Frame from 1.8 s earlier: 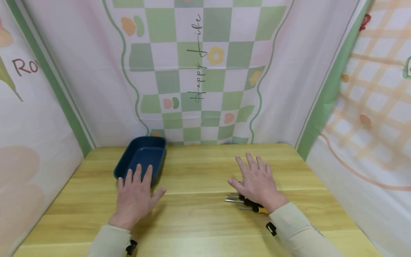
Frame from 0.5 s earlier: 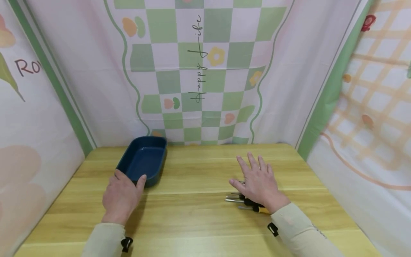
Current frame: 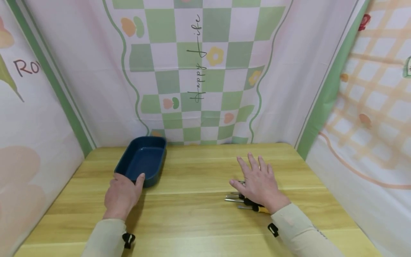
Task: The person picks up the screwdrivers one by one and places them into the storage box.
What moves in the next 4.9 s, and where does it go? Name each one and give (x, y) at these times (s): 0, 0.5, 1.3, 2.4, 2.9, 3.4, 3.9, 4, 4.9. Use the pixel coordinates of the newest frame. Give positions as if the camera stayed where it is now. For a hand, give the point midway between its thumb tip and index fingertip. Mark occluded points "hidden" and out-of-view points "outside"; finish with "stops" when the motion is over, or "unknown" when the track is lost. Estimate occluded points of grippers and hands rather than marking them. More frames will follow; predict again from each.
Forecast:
dark blue storage box: (143, 161) (142, 161) (142, 161) (143, 162) (146, 164) (149, 166) (153, 169) (154, 169) (162, 174)

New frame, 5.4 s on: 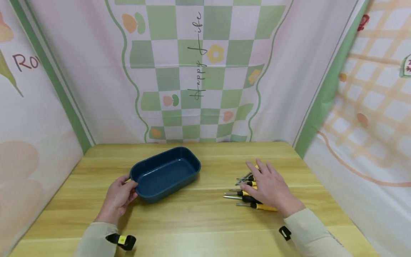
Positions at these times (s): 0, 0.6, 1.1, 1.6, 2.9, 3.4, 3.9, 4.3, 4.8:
dark blue storage box: (166, 174) (169, 177) (172, 181) (175, 184) (176, 186) (176, 186) (177, 188) (179, 190) (180, 192)
left hand: (143, 179) (146, 180) (148, 181) (151, 182) (151, 183) (151, 184) (152, 185) stops
right hand: (253, 173) (256, 180) (258, 184) (262, 191) (267, 207) (269, 212) (271, 216) (271, 216) (270, 209)

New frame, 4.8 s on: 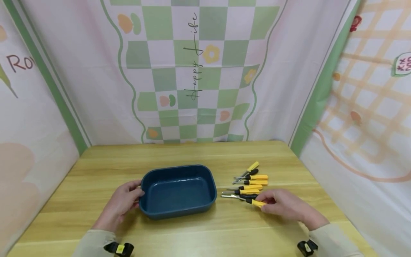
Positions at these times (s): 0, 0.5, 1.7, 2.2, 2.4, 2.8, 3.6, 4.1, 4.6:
dark blue storage box: (178, 191) (180, 193) (184, 199) (185, 199) stops
yellow-handled flathead screwdriver: (251, 201) (247, 195) (229, 185) (216, 184) (213, 185) (203, 185) (190, 188) (189, 189) (190, 193)
left hand: (152, 187) (154, 187) (159, 190) stops
right hand: (266, 206) (263, 198) (244, 188) (232, 187) (228, 187) (218, 187) (205, 189) stops

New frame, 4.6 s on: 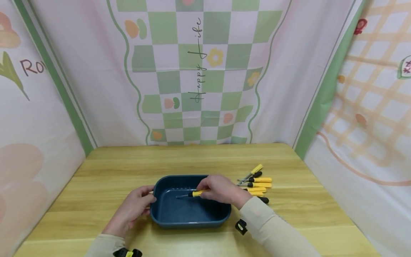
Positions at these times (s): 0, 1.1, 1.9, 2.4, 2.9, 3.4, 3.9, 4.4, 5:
right hand: (207, 193) (209, 193) (209, 192) (210, 191) (209, 191) (209, 188) (212, 187) (217, 184) (226, 179)

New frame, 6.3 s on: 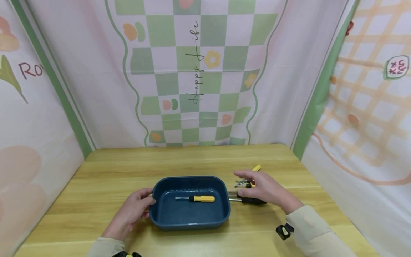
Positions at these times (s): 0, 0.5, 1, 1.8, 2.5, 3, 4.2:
right hand: (244, 182) (249, 186) (252, 189) (254, 195) (255, 199) (257, 202) (257, 205)

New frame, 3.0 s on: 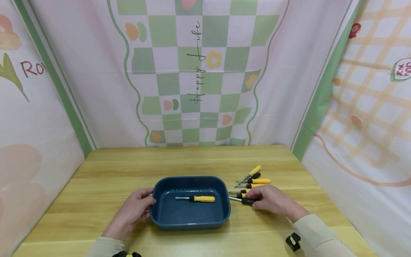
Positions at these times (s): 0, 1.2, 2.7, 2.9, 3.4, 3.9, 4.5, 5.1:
black-handled screwdriver: (246, 201) (246, 202) (246, 203) (246, 202) (247, 198) (246, 190) (244, 186) (237, 183)
right hand: (257, 203) (257, 205) (258, 205) (258, 204) (258, 200) (258, 192) (256, 188) (248, 185)

